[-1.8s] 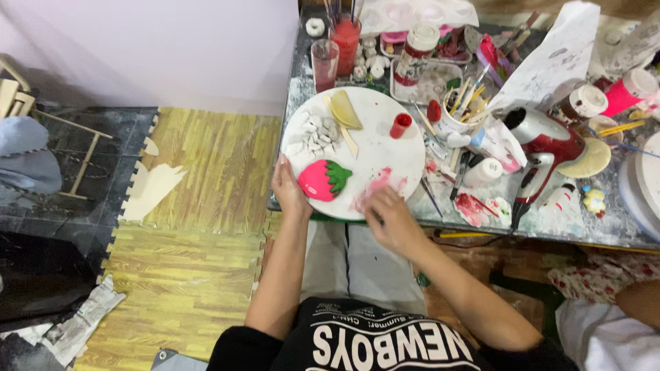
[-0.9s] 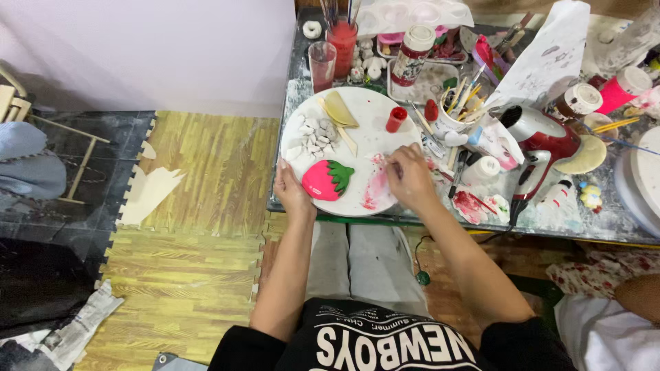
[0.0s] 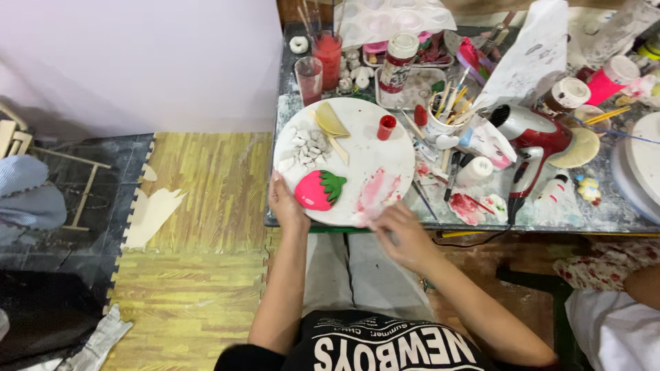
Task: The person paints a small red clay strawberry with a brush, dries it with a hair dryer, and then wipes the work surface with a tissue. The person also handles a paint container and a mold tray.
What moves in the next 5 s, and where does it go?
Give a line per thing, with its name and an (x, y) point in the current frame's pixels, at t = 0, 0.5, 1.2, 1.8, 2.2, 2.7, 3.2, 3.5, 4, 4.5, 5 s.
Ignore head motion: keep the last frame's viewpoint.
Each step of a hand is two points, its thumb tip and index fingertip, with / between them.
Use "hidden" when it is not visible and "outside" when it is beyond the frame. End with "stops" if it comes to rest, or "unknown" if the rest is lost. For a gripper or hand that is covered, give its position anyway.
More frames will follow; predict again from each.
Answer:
crumpled paint-stained tissue: (371, 215) (436, 163) stops
white tissue: hidden hidden (496, 151) (514, 130) (555, 102) (519, 127) (536, 121) (539, 117) (559, 112) (647, 103) (392, 201)
pink and white tissue pack: (488, 142) (488, 142) (488, 142) (494, 149) (524, 132) (505, 135) (504, 130) (505, 128) (506, 132) (509, 132) (513, 135)
left hand: (276, 174)/(284, 165) (276, 190)/(261, 178) (374, 198)/(385, 176) (359, 192)/(358, 165) (366, 196)/(376, 173) (518, 175)/(508, 157) (526, 174)/(529, 146) (527, 176)/(522, 145) (536, 183)/(519, 149) (518, 186)/(520, 149) (317, 192)/(312, 175)
right hand: (378, 234)/(380, 232) (440, 181)/(442, 165) (494, 153)/(503, 145) (527, 120)/(532, 119) (572, 89)/(580, 90) (537, 114)/(545, 112) (553, 110)/(561, 108) (563, 101)/(573, 100) (597, 90)/(607, 90) outside (397, 174)/(391, 167)

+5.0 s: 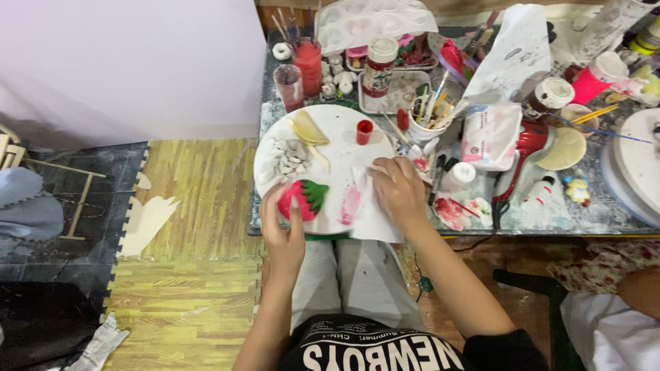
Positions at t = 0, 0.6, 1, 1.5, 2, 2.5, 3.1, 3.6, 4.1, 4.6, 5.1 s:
white tissue: (373, 206) (357, 224) (356, 192) (340, 218) (356, 200) (354, 210) (373, 205) (351, 180) (368, 192) (354, 200) (370, 183)
left hand: (294, 202)/(288, 185) (272, 203)/(253, 189) (268, 200)/(260, 184) (271, 202)/(260, 186) stops
right hand: (378, 179)/(371, 173) (360, 225)/(359, 209) (368, 197)/(365, 188) (353, 239)/(336, 225) (370, 207)/(362, 195) (355, 221)/(346, 207) (375, 215)/(366, 199) (368, 189)/(361, 175) (382, 190)/(379, 183) (363, 204)/(364, 194) (372, 204)/(373, 198)

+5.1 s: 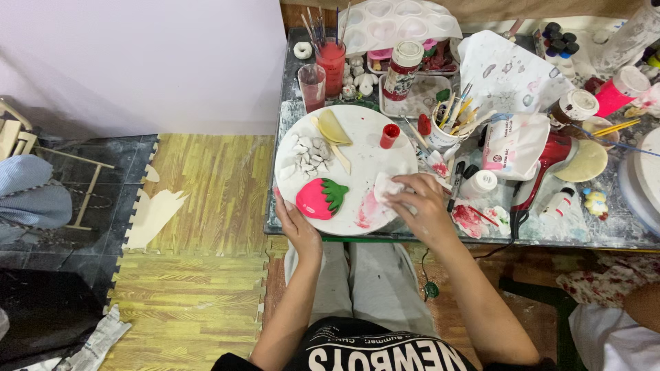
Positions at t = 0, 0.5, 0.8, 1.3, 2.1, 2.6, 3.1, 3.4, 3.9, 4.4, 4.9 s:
white tissue: (387, 187) (392, 185) (360, 215) (366, 215) (397, 187) (372, 198) (363, 216) (382, 173) (384, 173) (365, 219) (364, 204)
left hand: (289, 204)/(277, 188) (289, 206)/(276, 190) (287, 208)/(273, 193) (289, 210)/(275, 193) (289, 213)/(273, 198) (287, 213)/(274, 197) (289, 211)/(274, 196) (292, 211)/(275, 197) (291, 209)/(275, 194) (292, 205)/(277, 191) (312, 221)/(316, 216)
right hand: (389, 208)/(389, 202) (403, 199)/(387, 186) (363, 238)/(359, 221) (374, 237)/(368, 232) (402, 200)/(398, 197) (379, 202)/(372, 195) (365, 222)/(362, 215) (395, 186)/(390, 180) (390, 188)/(386, 181) (370, 221)/(366, 217) (369, 214)/(369, 207)

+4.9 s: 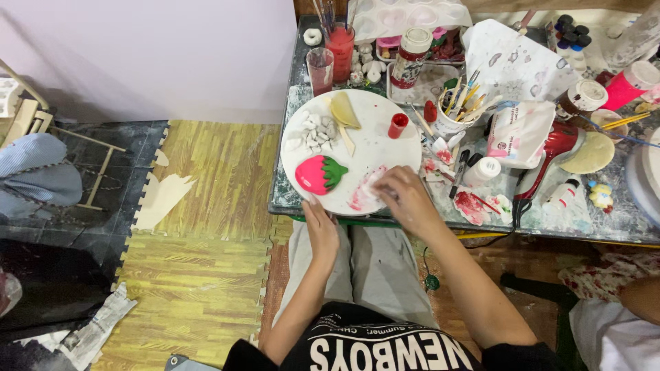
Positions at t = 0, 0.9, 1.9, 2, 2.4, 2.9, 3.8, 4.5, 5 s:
white tissue: (371, 189) (352, 198) (350, 200) (350, 203) (380, 190) (359, 185) (358, 200) (376, 196) (370, 180)
left hand: (319, 205)/(322, 201) (315, 195)/(318, 199) (310, 195)/(315, 197) (311, 195)/(314, 196) (309, 194)/(313, 197) (312, 193)/(307, 189) (319, 197)/(316, 197) stops
right hand: (375, 199)/(375, 192) (365, 206)/(360, 196) (357, 214)/(350, 206) (354, 212)/(347, 204) (389, 198)/(386, 190) (361, 197)/(358, 190) (368, 198)/(367, 190) (381, 201)/(378, 192) (387, 180)/(383, 171)

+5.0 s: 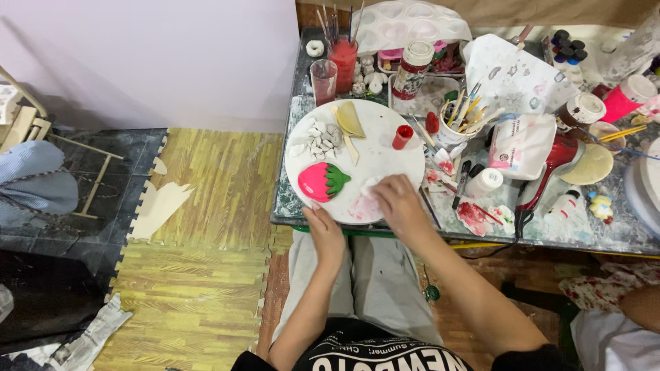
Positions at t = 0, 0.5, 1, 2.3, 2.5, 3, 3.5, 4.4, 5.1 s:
white tissue: (371, 189) (366, 203) (401, 192) (408, 190) (388, 202) (366, 205) (488, 214) stops
red clay strawberry: (323, 181) (323, 181) (323, 181) (323, 181) (323, 181) (323, 181) (323, 181) (323, 181) (346, 193)
left hand: (321, 206)/(319, 207) (322, 207)/(324, 210) (321, 208)/(320, 208) (318, 207)/(324, 211) (319, 208)/(324, 213) (325, 210)/(333, 213) (302, 217)/(280, 205) (328, 224)/(306, 196) (326, 240)/(308, 209)
right hand: (389, 188)/(384, 179) (384, 197)/(378, 187) (392, 208)/(393, 203) (413, 196)/(412, 190) (388, 208)/(390, 201) (374, 207)/(370, 200) (489, 221)/(497, 215) (367, 234)/(392, 201) (339, 220)/(366, 168)

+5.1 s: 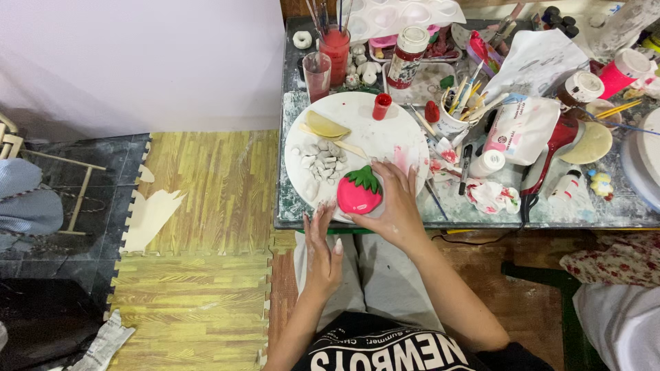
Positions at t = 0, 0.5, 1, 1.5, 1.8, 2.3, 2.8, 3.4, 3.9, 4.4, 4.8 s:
round white turntable: (357, 157) (360, 157) (366, 157) (366, 157) (366, 157) (366, 157) (367, 158) (290, 203) (342, 180) stops
left hand: (340, 241)/(319, 210) (341, 239)/(322, 208) (319, 206)/(312, 188) (390, 143)/(388, 110) (392, 137)/(385, 118) (371, 130)/(363, 104) (262, 135)/(280, 142) (163, 210)/(200, 203) (233, 184)/(252, 180) (289, 166)/(277, 143) (352, 154)/(340, 123)
right hand: (350, 219)/(374, 163) (361, 224)/(372, 166) (451, 167)/(458, 150) (519, 125)/(526, 106) (539, 174)/(548, 161) (460, 200)/(450, 187) (418, 179)/(420, 160) (358, 202)/(359, 178) (416, 164)/(411, 155) (389, 134)/(395, 100) (386, 131)/(394, 99)

